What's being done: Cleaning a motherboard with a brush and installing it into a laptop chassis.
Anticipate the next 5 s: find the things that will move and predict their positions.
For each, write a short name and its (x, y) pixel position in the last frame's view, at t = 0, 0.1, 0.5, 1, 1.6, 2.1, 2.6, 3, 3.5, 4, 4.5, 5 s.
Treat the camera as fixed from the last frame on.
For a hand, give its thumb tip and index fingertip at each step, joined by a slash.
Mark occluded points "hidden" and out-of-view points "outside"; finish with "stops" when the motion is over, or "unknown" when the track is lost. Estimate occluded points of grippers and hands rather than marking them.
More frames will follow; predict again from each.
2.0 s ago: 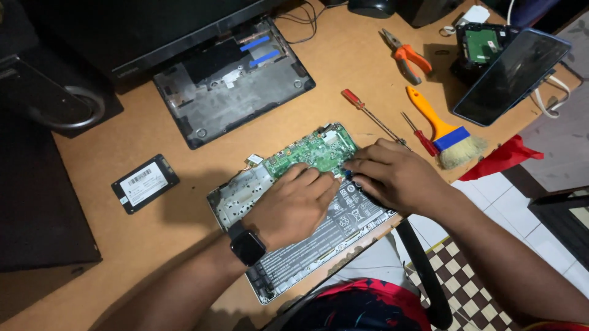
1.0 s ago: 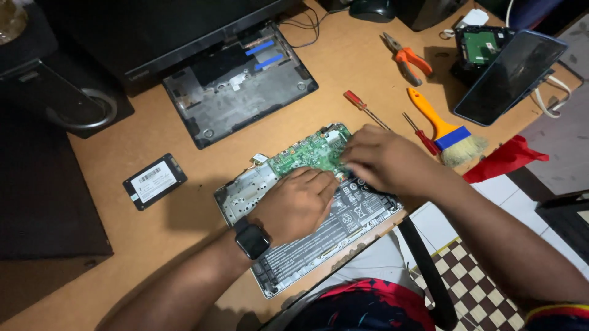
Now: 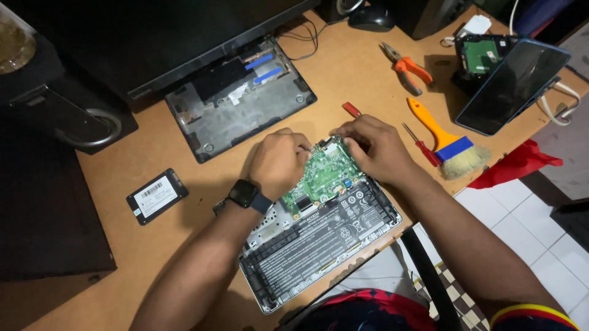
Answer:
green laptop motherboard: (321, 173) (322, 175) (318, 176) (329, 171) stops
left hand: (305, 154)/(309, 151) (304, 153)/(309, 151) (301, 153)/(306, 151) (335, 189)/(333, 187) (337, 187)/(333, 191) (337, 187)/(339, 189) (334, 183)/(338, 180) (343, 181)/(340, 182) (347, 178)/(339, 182) (331, 171)/(331, 172) (334, 177)/(334, 177) (337, 190)/(329, 193)
right hand: (344, 140)/(337, 134) (343, 140)/(336, 134) (357, 192)/(351, 186) (361, 202)/(351, 191) (359, 198)/(351, 188) (353, 197)/(349, 186) (348, 193)/(346, 183) (354, 192)/(354, 187) (352, 192)/(354, 187) (351, 190)/(354, 186) (347, 190)/(347, 186) (350, 189)/(355, 184)

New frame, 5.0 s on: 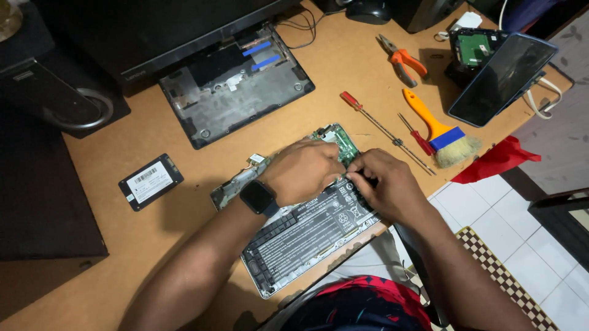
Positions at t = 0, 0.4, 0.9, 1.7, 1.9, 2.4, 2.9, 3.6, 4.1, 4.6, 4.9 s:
left hand: (335, 175)/(328, 179) (331, 167)/(320, 174) (331, 169)/(320, 174) (328, 166)/(316, 173) (328, 166)/(318, 173) (327, 166)/(323, 170) (334, 170)/(333, 168) (336, 164)/(335, 167) (337, 160)/(341, 165) stops

